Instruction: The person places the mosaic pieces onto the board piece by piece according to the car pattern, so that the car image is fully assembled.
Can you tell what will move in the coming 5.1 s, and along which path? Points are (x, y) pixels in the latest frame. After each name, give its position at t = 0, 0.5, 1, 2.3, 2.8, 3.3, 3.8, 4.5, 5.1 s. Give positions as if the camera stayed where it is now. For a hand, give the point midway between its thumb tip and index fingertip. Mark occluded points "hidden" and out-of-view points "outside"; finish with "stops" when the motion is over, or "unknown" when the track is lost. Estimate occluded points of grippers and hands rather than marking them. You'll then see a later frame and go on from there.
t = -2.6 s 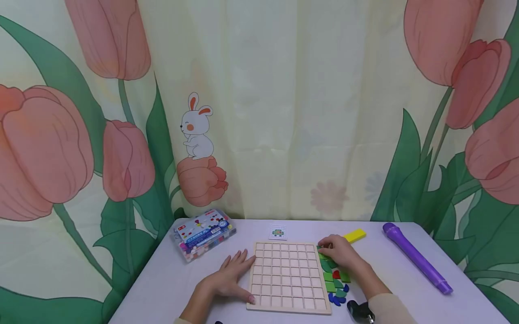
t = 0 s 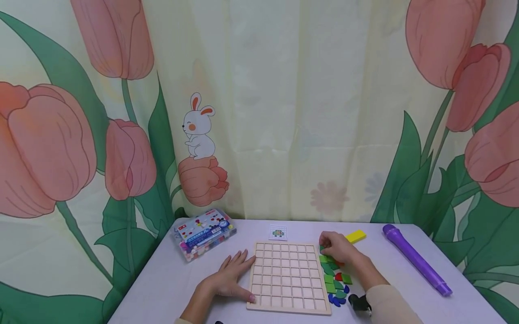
dark green quarter-circle tile: (322, 248) (309, 240) (288, 247) (277, 262) stops
right hand: (323, 251) (310, 241) (292, 249) (280, 263) (279, 266) (281, 256) (304, 245) (329, 250) (332, 257)

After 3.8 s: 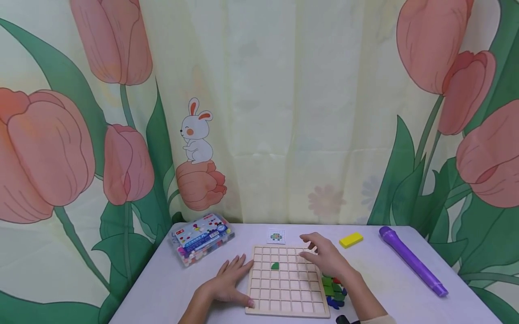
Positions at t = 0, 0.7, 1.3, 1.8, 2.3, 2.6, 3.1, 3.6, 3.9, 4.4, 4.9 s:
light green square tile: hidden hidden (329, 260) (329, 261) (329, 260) (328, 259) (318, 249) (300, 251) (290, 251) (283, 263) (283, 265)
right hand: (302, 247) (327, 252) (330, 260) (331, 262) (330, 262) (330, 261) (320, 249) (301, 250) (292, 252) (283, 261) (284, 264)

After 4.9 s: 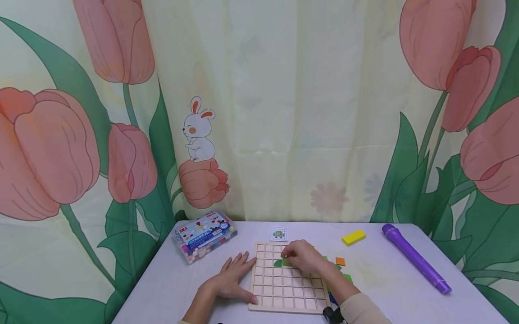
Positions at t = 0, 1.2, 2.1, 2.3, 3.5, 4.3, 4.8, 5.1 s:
dark green quarter-circle tile: hidden hidden hidden hidden (333, 265) (330, 263) (316, 257) (310, 257)
right hand: (286, 261) (286, 265) (311, 252) (316, 252) (336, 269) (333, 264) (318, 255) (311, 254)

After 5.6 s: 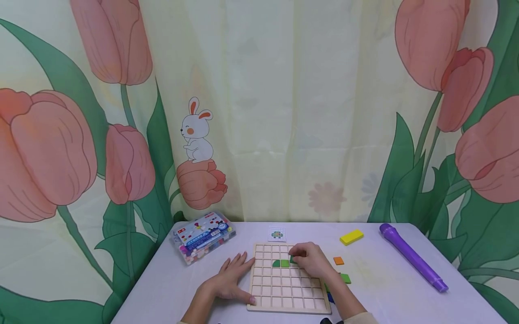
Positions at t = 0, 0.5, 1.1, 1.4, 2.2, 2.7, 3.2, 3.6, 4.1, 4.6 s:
right hand: (294, 258) (293, 262) (295, 265) (295, 265) (312, 249) (323, 261) (325, 267) stops

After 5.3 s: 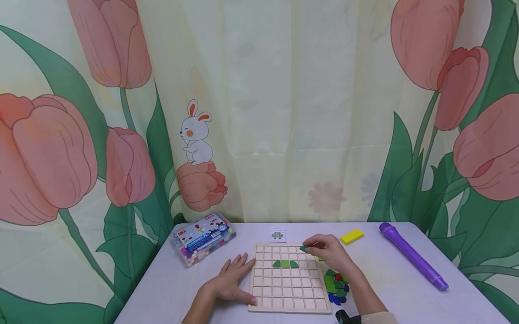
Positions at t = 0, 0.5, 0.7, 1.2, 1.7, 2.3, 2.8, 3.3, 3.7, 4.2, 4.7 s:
dark green quarter-circle tile: (304, 248) (289, 255) (286, 258) (272, 267) (267, 272) stops
right hand: (308, 248) (294, 255) (289, 258) (275, 266) (269, 272) (269, 273) (269, 274) (268, 275) (269, 268) (281, 257) (297, 249)

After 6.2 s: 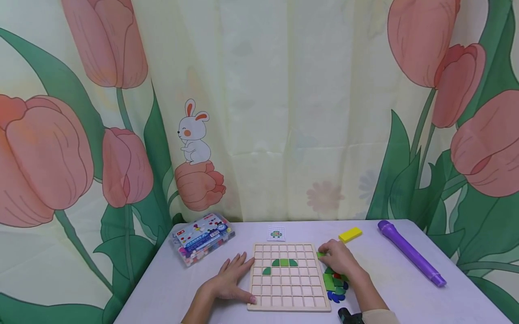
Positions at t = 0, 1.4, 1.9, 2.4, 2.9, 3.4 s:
light green square tile: (320, 255) (311, 251) (300, 249) (287, 256) (278, 265) (276, 269)
right hand: (322, 257) (313, 250) (305, 251) (290, 260) (282, 270) (279, 274)

